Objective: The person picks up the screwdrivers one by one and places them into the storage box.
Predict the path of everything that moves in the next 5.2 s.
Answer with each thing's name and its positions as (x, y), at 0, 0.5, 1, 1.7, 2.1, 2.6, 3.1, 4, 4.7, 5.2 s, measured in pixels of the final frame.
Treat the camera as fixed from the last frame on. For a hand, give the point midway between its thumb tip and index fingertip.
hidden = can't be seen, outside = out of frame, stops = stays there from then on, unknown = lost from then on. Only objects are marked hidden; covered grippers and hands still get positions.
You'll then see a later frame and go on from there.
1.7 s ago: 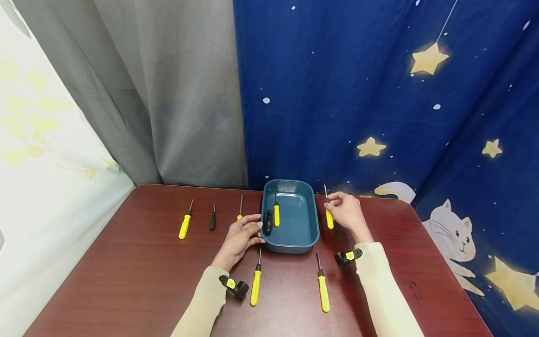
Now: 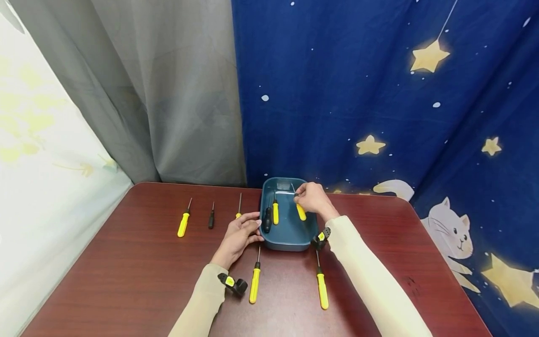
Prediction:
yellow-handled screwdriver: (300, 208) (293, 206) (289, 205) (284, 208) stops
right hand: (291, 198) (285, 198) (281, 198) (279, 203) (279, 204) (279, 204) (279, 203) (276, 198) (287, 199) (301, 204)

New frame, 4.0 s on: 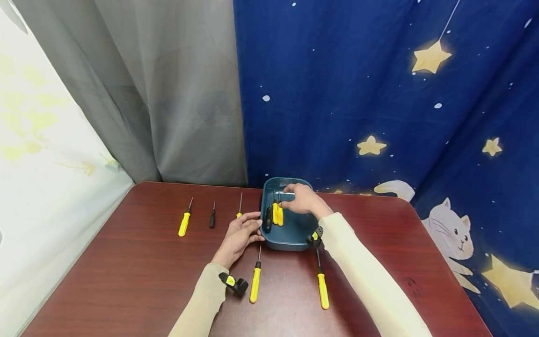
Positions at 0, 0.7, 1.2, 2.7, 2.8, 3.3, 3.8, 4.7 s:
yellow-handled screwdriver: (322, 282) (322, 282) (322, 282) (322, 282) (322, 282) (322, 283) (323, 283) (328, 264)
right hand: (277, 198) (288, 200) (302, 204) (315, 256) (314, 260) (314, 268) (314, 267) (324, 247)

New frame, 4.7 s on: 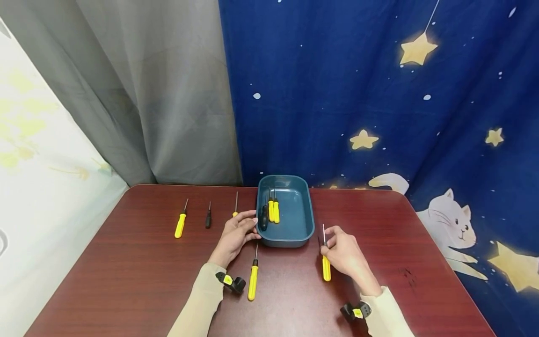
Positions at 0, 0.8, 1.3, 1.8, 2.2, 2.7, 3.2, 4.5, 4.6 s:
yellow-handled screwdriver: (325, 258) (323, 238) (316, 222) (308, 210) (305, 203) (300, 199) (294, 198) (284, 207) (284, 207)
right hand: (320, 242) (319, 222) (310, 207) (303, 196) (300, 190) (294, 186) (286, 187) (280, 200) (280, 200)

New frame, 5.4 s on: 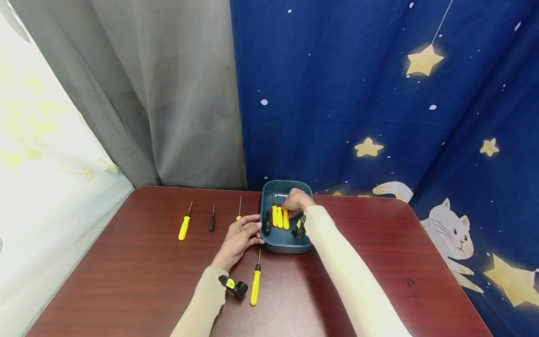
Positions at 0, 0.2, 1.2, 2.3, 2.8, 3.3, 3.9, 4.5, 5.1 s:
left hand: (256, 221) (256, 221) (256, 221) (256, 221) (256, 221) (256, 221) (256, 220) (247, 210) (223, 208)
right hand: (280, 209) (281, 210) (279, 198) (307, 193) (312, 203) (311, 210) stops

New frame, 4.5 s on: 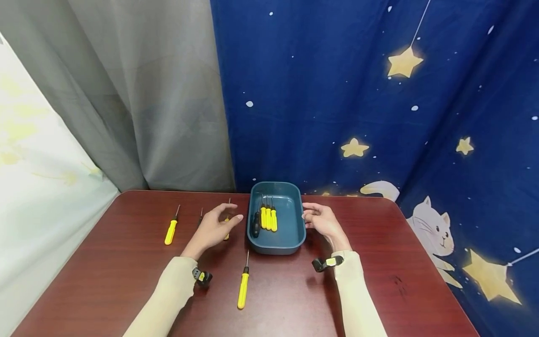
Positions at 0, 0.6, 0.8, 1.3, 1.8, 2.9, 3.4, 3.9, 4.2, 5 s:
yellow-handled screwdriver: (173, 227) (173, 227) (173, 227) (173, 227) (173, 225) (178, 221) (186, 220) (194, 218) (201, 216) (222, 210)
left hand: (234, 212) (210, 211) (199, 211) (175, 215) (168, 221) (173, 219) (181, 217) (189, 214) (196, 211) (219, 206)

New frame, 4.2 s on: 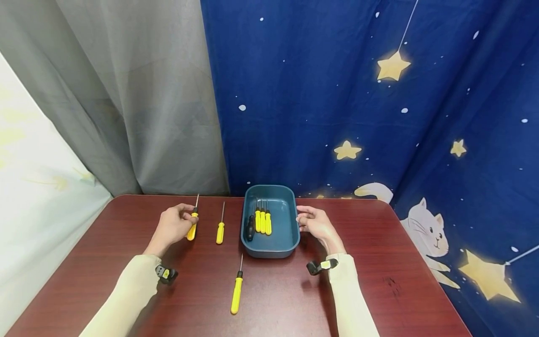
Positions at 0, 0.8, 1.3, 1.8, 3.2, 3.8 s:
yellow-handled screwdriver: (195, 219) (216, 213) (228, 212) (241, 212) (269, 213) (277, 216)
left hand: (190, 214) (212, 209) (225, 208) (238, 208) (266, 208) (274, 211)

